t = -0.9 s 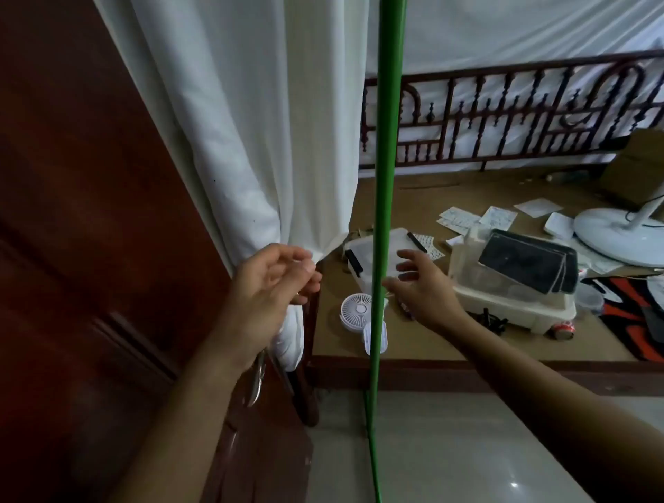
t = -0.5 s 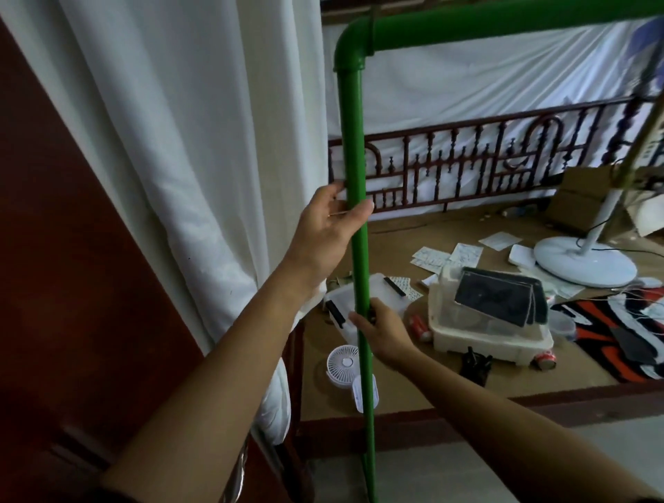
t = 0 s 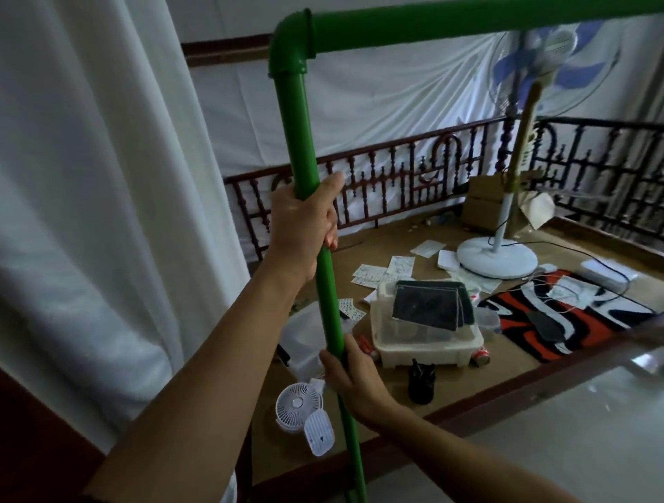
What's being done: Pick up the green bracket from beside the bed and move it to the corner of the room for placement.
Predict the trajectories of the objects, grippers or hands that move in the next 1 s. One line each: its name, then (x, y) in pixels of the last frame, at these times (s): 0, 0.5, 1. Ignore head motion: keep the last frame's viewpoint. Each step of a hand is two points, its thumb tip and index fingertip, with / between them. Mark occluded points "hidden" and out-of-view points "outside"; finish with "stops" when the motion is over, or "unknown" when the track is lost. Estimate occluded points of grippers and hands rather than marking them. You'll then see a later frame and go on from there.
green pipe rack: (325, 270) (476, 256) (646, 254)
left hand: (344, 176)/(328, 205) (535, 159)/(520, 182) outside
right hand: (320, 351)/(325, 355) (444, 323)/(454, 334) (575, 303)/(579, 314)

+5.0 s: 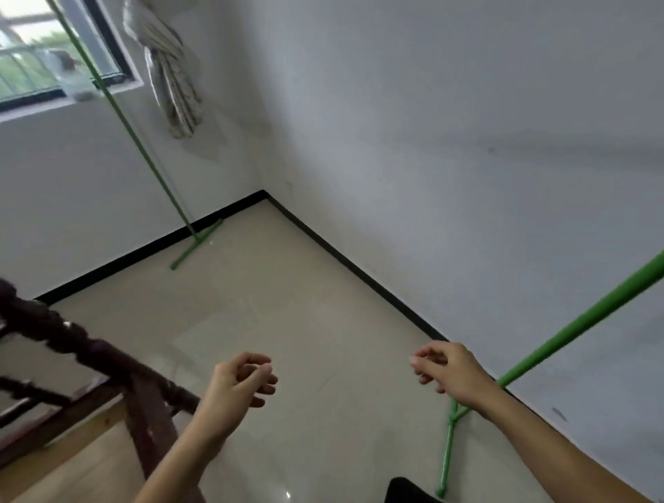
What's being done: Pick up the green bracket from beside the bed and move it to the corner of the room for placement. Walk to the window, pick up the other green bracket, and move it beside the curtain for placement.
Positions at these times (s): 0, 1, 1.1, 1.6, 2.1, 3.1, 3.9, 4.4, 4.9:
green pipe rack: (581, 325) (581, 325) (581, 325) (581, 325) (581, 325) (118, 14) (188, 6) (191, 2) (186, 1)
left hand: (266, 367)/(272, 366) (96, 249)/(99, 246) (89, 222)/(89, 224) (66, 179)/(68, 178) (57, 104)/(61, 104) (96, 11)/(103, 21) (169, 9)/(168, 12) (179, 5)/(181, 5) (173, 7)/(176, 4)
right hand: (412, 362)/(414, 365) (176, 196)/(177, 197) (164, 183)/(164, 184) (142, 145)/(141, 146) (116, 109)/(116, 107) (124, 78)/(131, 84) (190, 72)/(189, 69) (192, 64)/(198, 68) (190, 65)/(194, 68)

